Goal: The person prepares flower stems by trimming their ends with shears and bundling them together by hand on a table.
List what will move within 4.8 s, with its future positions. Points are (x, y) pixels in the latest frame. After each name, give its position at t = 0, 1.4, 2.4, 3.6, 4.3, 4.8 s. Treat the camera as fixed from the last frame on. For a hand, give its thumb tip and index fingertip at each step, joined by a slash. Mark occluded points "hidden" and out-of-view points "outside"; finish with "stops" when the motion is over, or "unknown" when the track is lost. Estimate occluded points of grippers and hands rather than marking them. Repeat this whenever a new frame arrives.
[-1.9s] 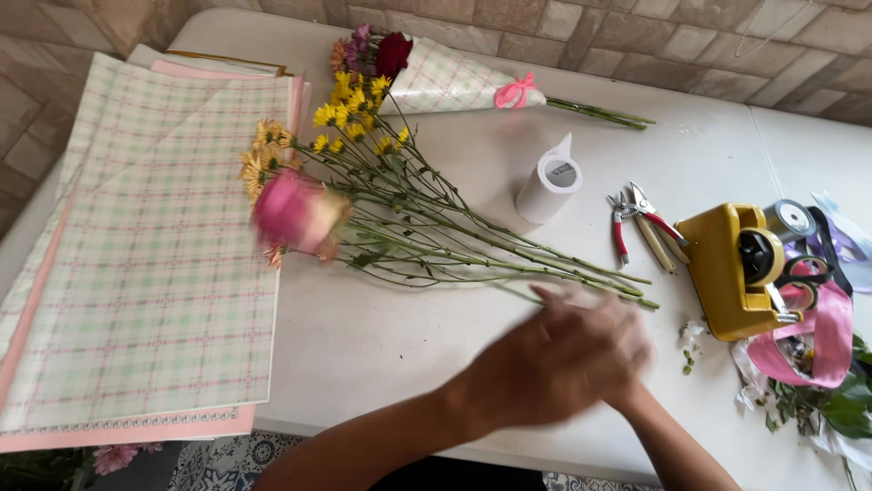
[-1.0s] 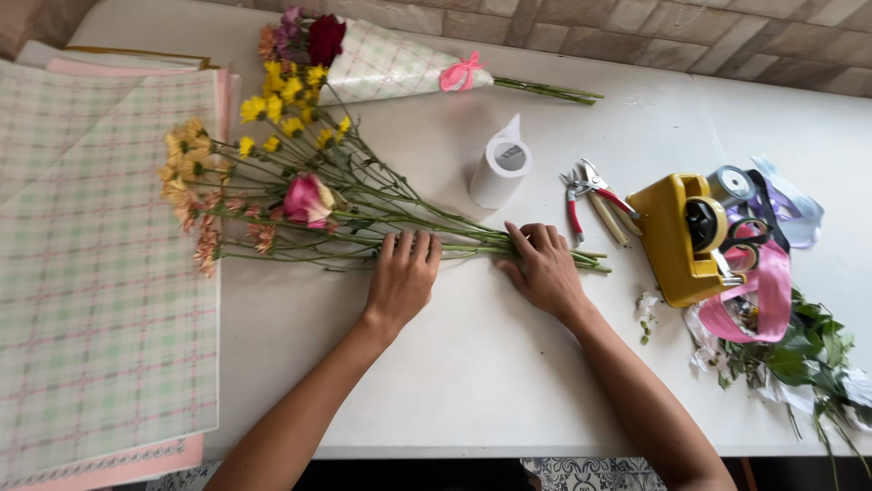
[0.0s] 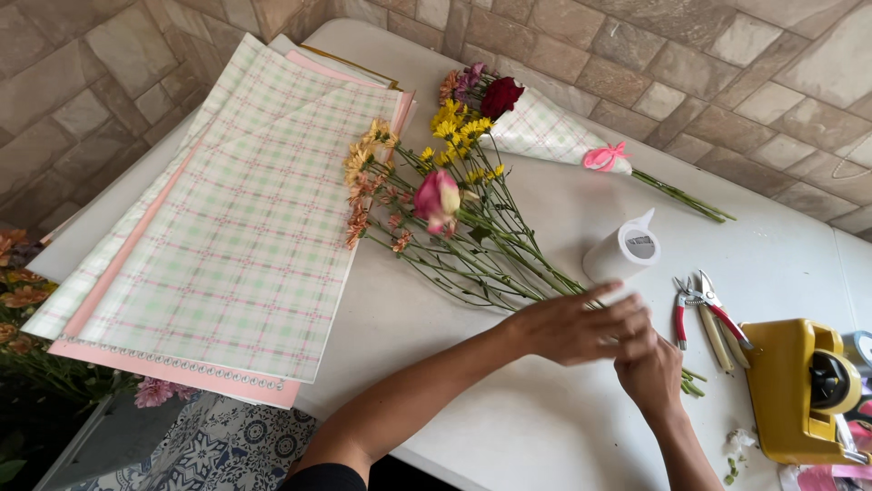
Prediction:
bunch of loose flowers with pink rose: (477, 239) (471, 221) (473, 223) (466, 229) stops
left hand: (623, 349)/(652, 337) (552, 290)/(545, 259) (533, 303)/(533, 255) (528, 295)/(522, 256) (532, 303)/(522, 267) (531, 290)/(519, 257)
right hand: (631, 347)/(634, 336) (567, 286)/(564, 274) (570, 288)/(565, 279) (593, 260)/(585, 253) (554, 259)/(542, 246) (552, 277)/(553, 254)

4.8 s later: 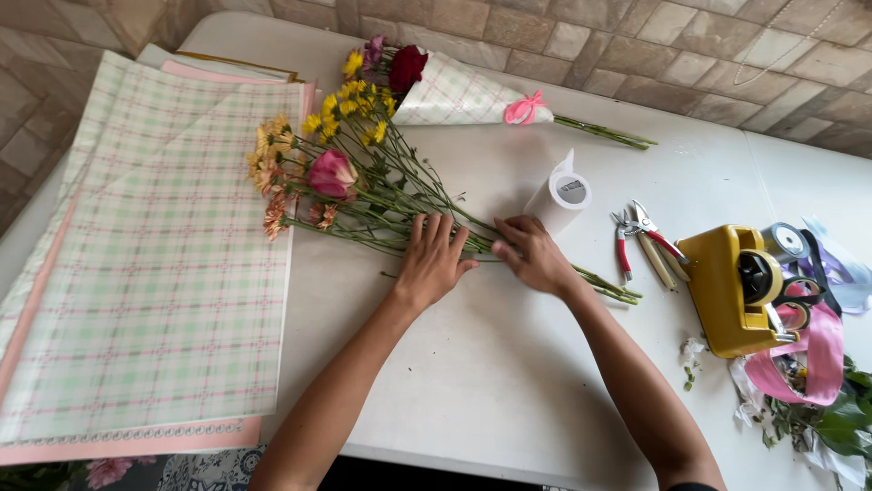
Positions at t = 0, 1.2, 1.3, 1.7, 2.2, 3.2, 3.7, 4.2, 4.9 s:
bunch of loose flowers with pink rose: (395, 211) (390, 213) (389, 214) (398, 218) (396, 213) (399, 255) (391, 253) (385, 250) (393, 243)
left hand: (478, 263)/(460, 233) (475, 265)/(470, 223) (475, 263)/(469, 222) (500, 274)/(506, 240) (494, 245)/(487, 249) (495, 296)/(493, 269) (498, 293)/(504, 253) (497, 287)/(484, 263) (493, 287)/(483, 260)
right hand: (495, 245)/(492, 222) (523, 256)/(509, 247) (508, 261)/(504, 243) (514, 266)/(514, 248) (525, 282)/(543, 279) (558, 296)/(550, 294) (544, 282)/(541, 276) (538, 289)/(544, 293) (536, 305)/(542, 285)

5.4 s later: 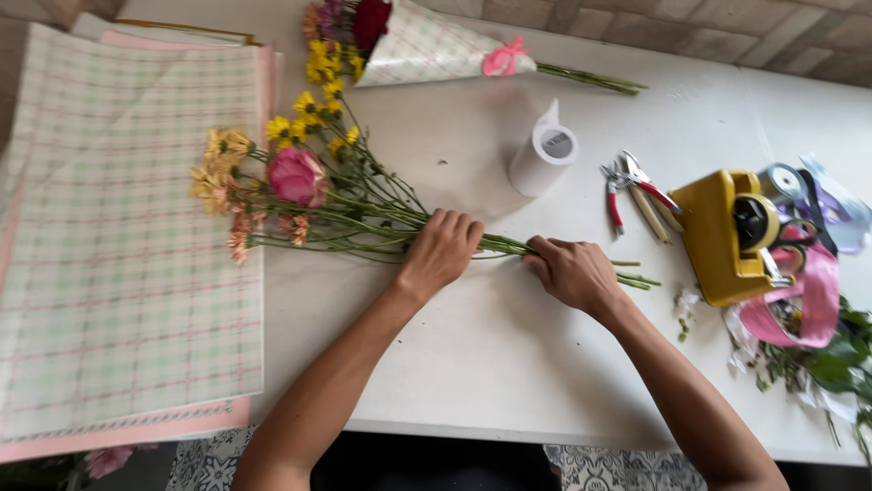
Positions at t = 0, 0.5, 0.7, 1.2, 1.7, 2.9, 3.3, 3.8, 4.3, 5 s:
bunch of loose flowers with pink rose: (375, 215) (378, 220) (380, 221) (382, 227) (393, 222) (393, 217) (403, 218) (490, 270) (537, 282) (592, 280)
strip of clear tape: hidden hidden hidden hidden hidden (794, 294) (808, 302) (822, 307) (821, 315) (814, 312)
left hand: (487, 246)/(469, 233) (493, 256)/(485, 242) (495, 277)/(489, 241) (512, 280)/(497, 247) (515, 276)/(492, 254) (519, 275)/(496, 254) (529, 275)/(508, 248) (624, 338)/(603, 307) (677, 344)/(654, 313) (739, 347)/(767, 316)
right hand: (525, 260)/(537, 253) (533, 268)/(543, 264) (530, 266)/(541, 266) (535, 271)/(537, 266) (806, 273)/(800, 274) (814, 320)/(806, 321) (832, 334)/(824, 336) (841, 338)/(826, 343) (832, 341)/(824, 349) (833, 344)/(816, 352)

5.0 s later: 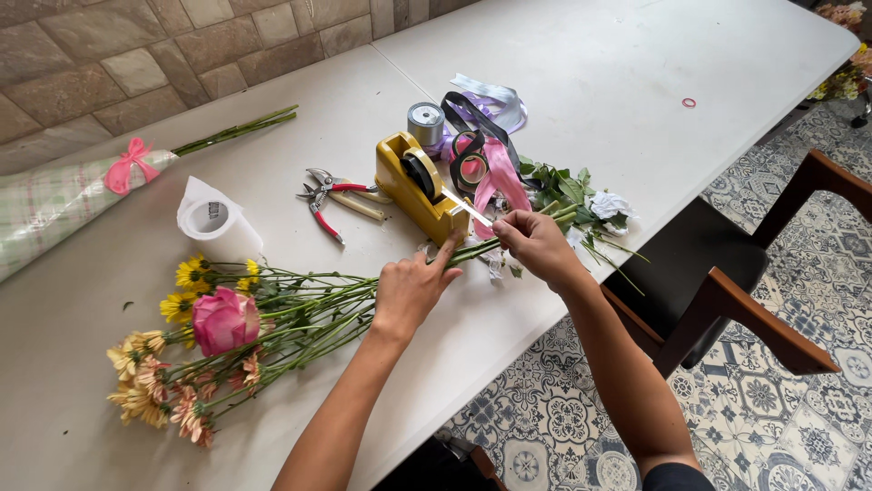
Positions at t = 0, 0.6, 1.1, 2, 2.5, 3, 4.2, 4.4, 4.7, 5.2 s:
bunch of loose flowers with pink rose: (313, 311) (338, 320) (349, 314) (344, 320) (343, 321) (338, 324) (342, 345) (344, 342) (335, 333) (261, 392)
strip of clear tape: (471, 211) (476, 231) (478, 229) (472, 224) (464, 217) (459, 211) (462, 230) (463, 229) (469, 250) (441, 303)
left hand: (458, 271)/(457, 233) (472, 266)/(459, 230) (464, 256)/(460, 245) (484, 261)/(462, 255) (478, 260)/(457, 259) (457, 251)/(455, 250) (448, 273)/(453, 274) (447, 273)/(453, 273) (447, 271)/(453, 268) (407, 324)/(411, 324)
right hand: (496, 224)/(495, 237) (494, 245)/(493, 244) (494, 246)/(495, 244) (491, 239)/(492, 251) (478, 259)/(476, 220) (486, 237)/(476, 232) (458, 223)/(460, 240) (462, 232)/(464, 240) (467, 242)/(466, 249) (439, 297)/(444, 299)

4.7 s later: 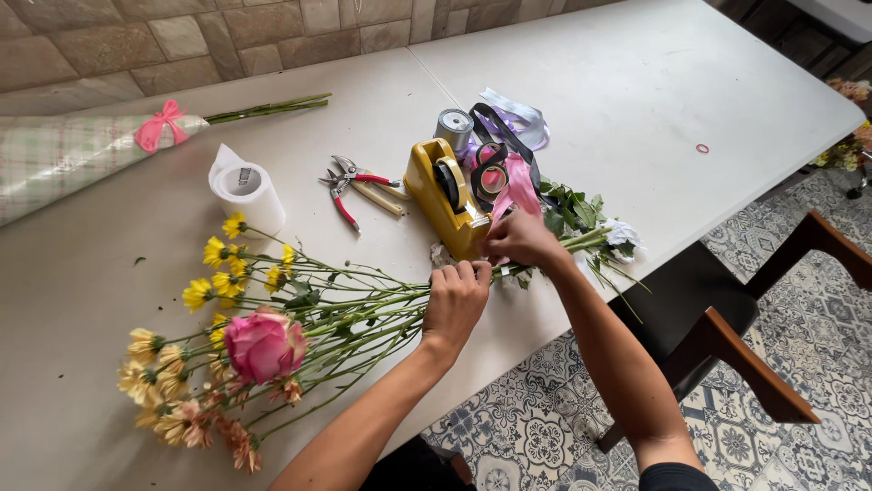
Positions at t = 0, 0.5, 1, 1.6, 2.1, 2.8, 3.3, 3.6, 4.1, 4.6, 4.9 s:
bunch of loose flowers with pink rose: (347, 316) (274, 361) (159, 414) (115, 417) (129, 401) (132, 399) (159, 390) (160, 395) (164, 392) (171, 390) (155, 391)
strip of clear tape: (485, 255) (453, 302) (393, 326) (361, 322) (364, 319) (359, 322) (356, 321) (352, 328) stops
left hand: (463, 271)/(470, 270) (424, 315)/(427, 316) (337, 343)/(365, 326) (304, 337)/(337, 313) (315, 332)/(339, 303) (311, 333)/(332, 305) (313, 329)/(328, 318) (318, 339)/(331, 328) (322, 341)/(334, 328) (323, 341)/(336, 330) (312, 340)/(327, 330)
right hand: (483, 248)/(482, 254) (452, 296)/(456, 299) (388, 324)/(391, 327) (345, 333)/(335, 316) (358, 322)/(364, 308) (358, 334)/(362, 338) (360, 316)/(365, 324) (347, 304)/(369, 314) (354, 330)/(353, 329) (356, 322)/(358, 322) (346, 318)/(352, 311)

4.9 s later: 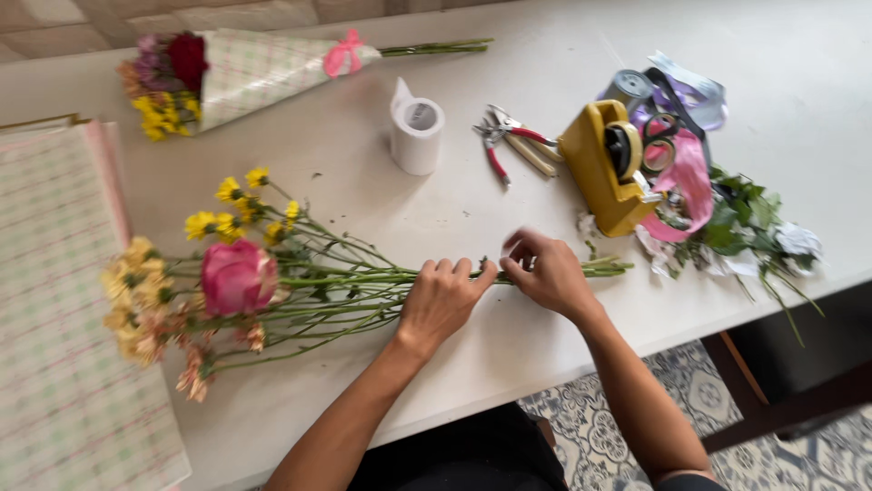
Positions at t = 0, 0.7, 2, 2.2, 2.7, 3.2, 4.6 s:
bunch of loose flowers with pink rose: (334, 286) (300, 252) (276, 260) (274, 263) (301, 251) (277, 240) (262, 185)
left hand: (466, 275)/(481, 268) (432, 292)/(408, 243) (285, 249)/(284, 255) (278, 250)/(269, 247) (394, 315)/(393, 246) (378, 275)/(365, 234) (200, 209)/(246, 163)
right hand: (500, 261)/(507, 256) (464, 271)/(464, 264) (318, 248)/(315, 235) (318, 248)/(319, 235) (391, 301)/(403, 262) (388, 276)/(403, 258) (393, 315)/(380, 267)

